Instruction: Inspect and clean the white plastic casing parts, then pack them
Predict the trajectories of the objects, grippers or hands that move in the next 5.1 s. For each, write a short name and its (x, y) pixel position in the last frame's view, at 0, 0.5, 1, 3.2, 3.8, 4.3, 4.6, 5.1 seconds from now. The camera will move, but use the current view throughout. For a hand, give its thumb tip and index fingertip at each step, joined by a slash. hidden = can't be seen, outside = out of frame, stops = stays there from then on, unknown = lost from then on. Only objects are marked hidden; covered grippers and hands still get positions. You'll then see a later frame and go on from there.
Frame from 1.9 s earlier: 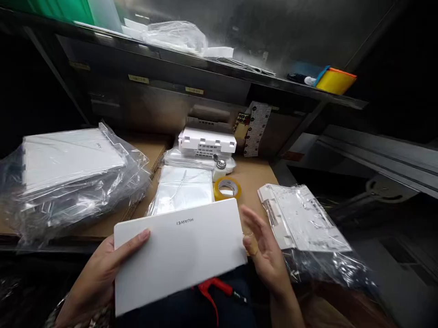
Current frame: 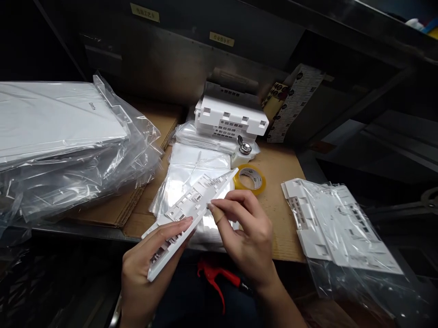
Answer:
white plastic casing panel: (192, 217) (191, 216) (190, 216) (236, 212) (208, 216) (190, 220) (178, 222) (171, 226)
small white cleaning wipe: (209, 206) (211, 202) (233, 175) (266, 250) (185, 303) (211, 276) (275, 230) (283, 215)
right hand: (214, 215)/(207, 210) (213, 212)/(207, 208) (236, 174)/(232, 176) (267, 250)/(268, 246) (206, 312)/(196, 310) (224, 279)/(219, 275) (288, 236)/(286, 231) (289, 219)/(285, 214)

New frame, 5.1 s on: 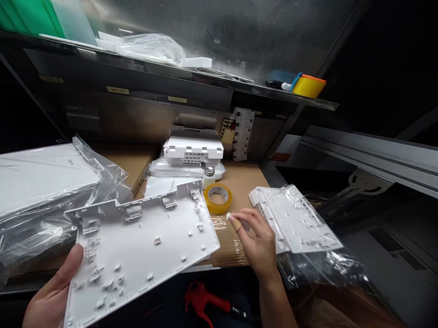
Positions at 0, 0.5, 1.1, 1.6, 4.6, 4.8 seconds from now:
white plastic casing panel: (142, 251) (155, 266) (160, 268) (173, 249) (218, 314) (274, 261)
small white cleaning wipe: (229, 216) (219, 202) (150, 213) (202, 187) hidden hidden
left hand: (76, 251)/(113, 228) (90, 257)/(129, 218) (150, 249)/(139, 223) (148, 243)/(132, 224) (155, 288)/(153, 288) (199, 272)/(197, 259)
right hand: (233, 218)/(229, 215) (228, 202)/(224, 199) (163, 218)/(151, 212) (208, 188)/(207, 183) (268, 285)/(251, 282) (320, 277)/(299, 264)

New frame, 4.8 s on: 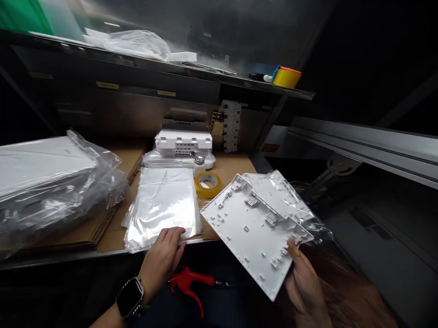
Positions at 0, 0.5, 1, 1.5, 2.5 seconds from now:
white plastic casing panel: (255, 232) (257, 231) (225, 240) (233, 241) (221, 237)
left hand: (190, 243)/(188, 233) (183, 226)/(171, 223) (190, 228)/(174, 221) (187, 217)/(180, 218) (173, 212)/(174, 217)
right hand: (289, 238)/(276, 234) (282, 242)/(278, 236) (245, 260)/(240, 244) (259, 263)/(252, 246) (242, 265)/(237, 240)

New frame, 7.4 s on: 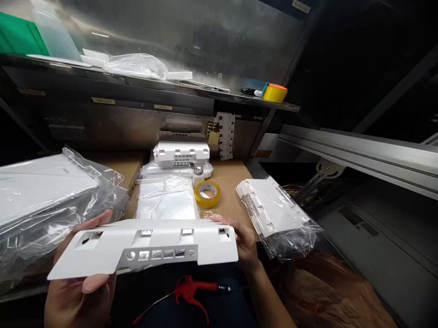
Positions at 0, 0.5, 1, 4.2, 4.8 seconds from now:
white plastic casing panel: (147, 246) (178, 235) (151, 242) hidden (152, 243)
small white cleaning wipe: hidden hidden hidden (198, 206) (177, 226)
right hand: (224, 233)/(217, 220) (232, 226)/(227, 217) (203, 188)/(204, 188) (205, 207)/(201, 205) (185, 228)/(180, 226)

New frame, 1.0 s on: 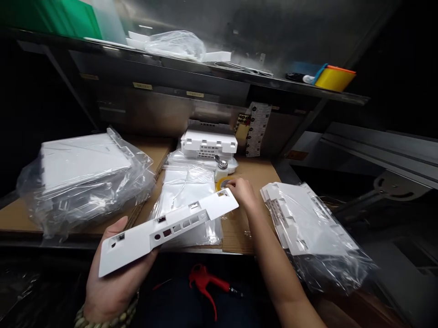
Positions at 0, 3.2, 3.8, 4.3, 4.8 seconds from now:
small white cleaning wipe: hidden (222, 205) (198, 223) (210, 218) (175, 234)
right hand: (225, 184)/(226, 184) (229, 208)/(226, 204) (205, 226)/(201, 223) (216, 223)/(213, 219) (182, 238)/(177, 237)

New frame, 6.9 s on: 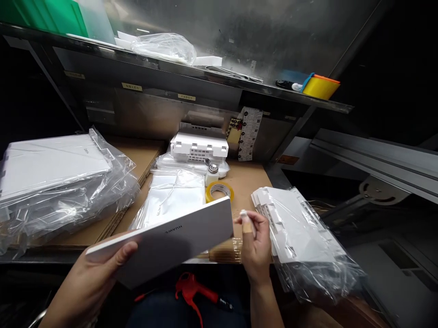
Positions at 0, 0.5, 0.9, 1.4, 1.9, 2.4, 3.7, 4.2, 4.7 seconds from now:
white plastic casing panel: (171, 241) (165, 237) (158, 240) (158, 234) (177, 217) (171, 220) (136, 248) hidden hidden
small white cleaning wipe: (243, 214) (224, 197) (207, 202) (237, 190) (212, 223) (131, 286) (215, 226) (225, 211) (215, 207)
left hand: (137, 239)/(139, 233) (152, 255)/(153, 243) (152, 260)/(158, 244) (147, 261)/(154, 243) unknown
right hand: (247, 220)/(247, 214) (230, 206)/(230, 192) (211, 209)/(209, 202) (237, 194)/(235, 191) (213, 229)/(208, 222) (152, 291)/(141, 283) (222, 230)/(214, 227) (232, 216)/(227, 211) (225, 209)/(220, 202)

